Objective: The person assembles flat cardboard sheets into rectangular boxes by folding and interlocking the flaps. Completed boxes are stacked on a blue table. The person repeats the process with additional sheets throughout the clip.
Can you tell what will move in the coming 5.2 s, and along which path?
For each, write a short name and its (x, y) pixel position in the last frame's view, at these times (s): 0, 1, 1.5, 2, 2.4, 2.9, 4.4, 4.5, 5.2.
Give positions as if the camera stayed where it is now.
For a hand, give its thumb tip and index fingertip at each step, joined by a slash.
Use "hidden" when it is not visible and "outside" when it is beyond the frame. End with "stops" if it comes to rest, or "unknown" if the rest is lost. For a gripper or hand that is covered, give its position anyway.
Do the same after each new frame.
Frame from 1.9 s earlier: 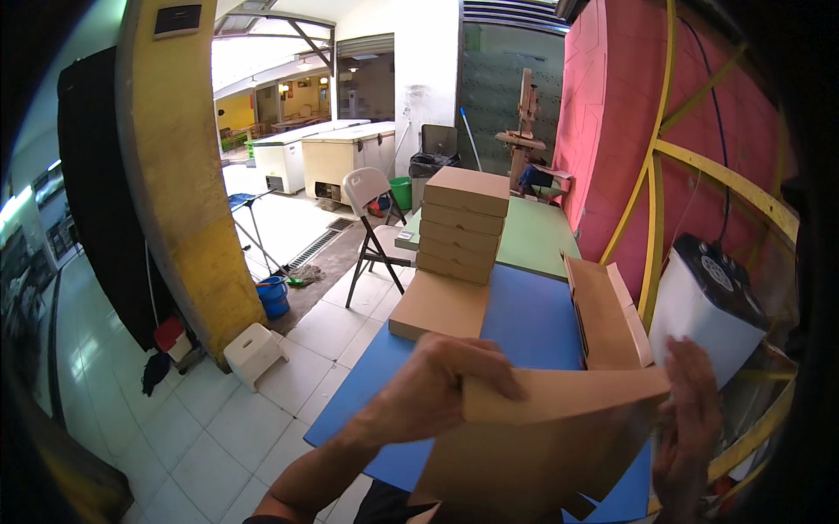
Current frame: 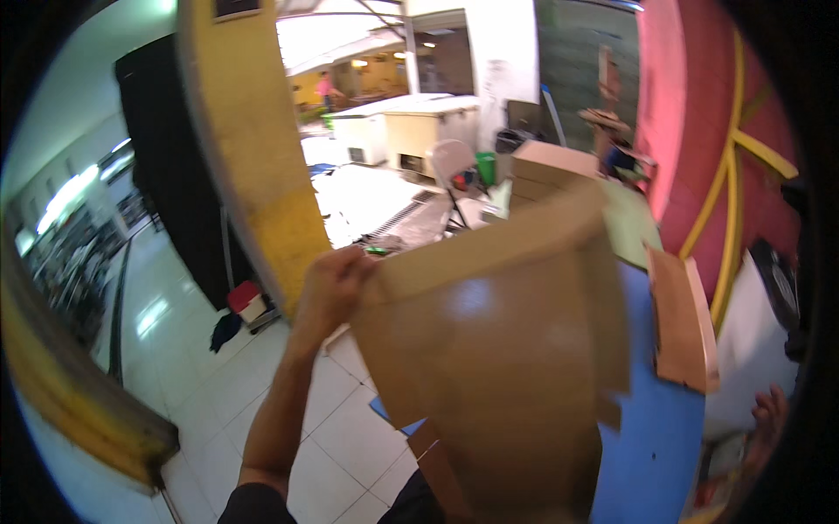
brown cardboard box blank: (498, 354) (518, 416) (490, 406) (500, 413) (500, 413) (496, 409) (584, 454) (589, 455) (587, 438)
left hand: (367, 263)/(361, 274) (557, 485)/(558, 484) (588, 488)/(590, 480) (595, 483)/(594, 478) (597, 480)/(592, 477) (599, 477)/(591, 476) outside outside (529, 359)/(516, 322)

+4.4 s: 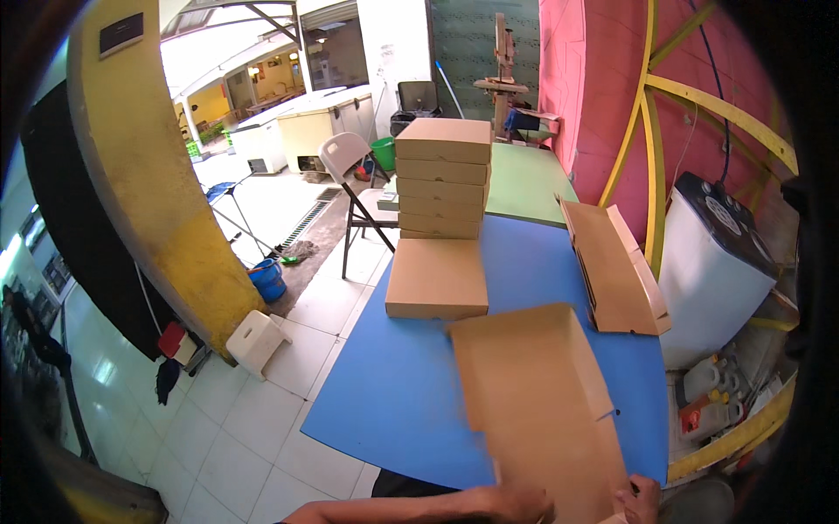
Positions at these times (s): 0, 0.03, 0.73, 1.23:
brown cardboard box blank: (544, 419) (549, 419) (543, 401) (551, 412)
left hand: outside/(535, 520) (537, 503)/(542, 502) (457, 337)/(433, 303) (483, 396)/(490, 368)

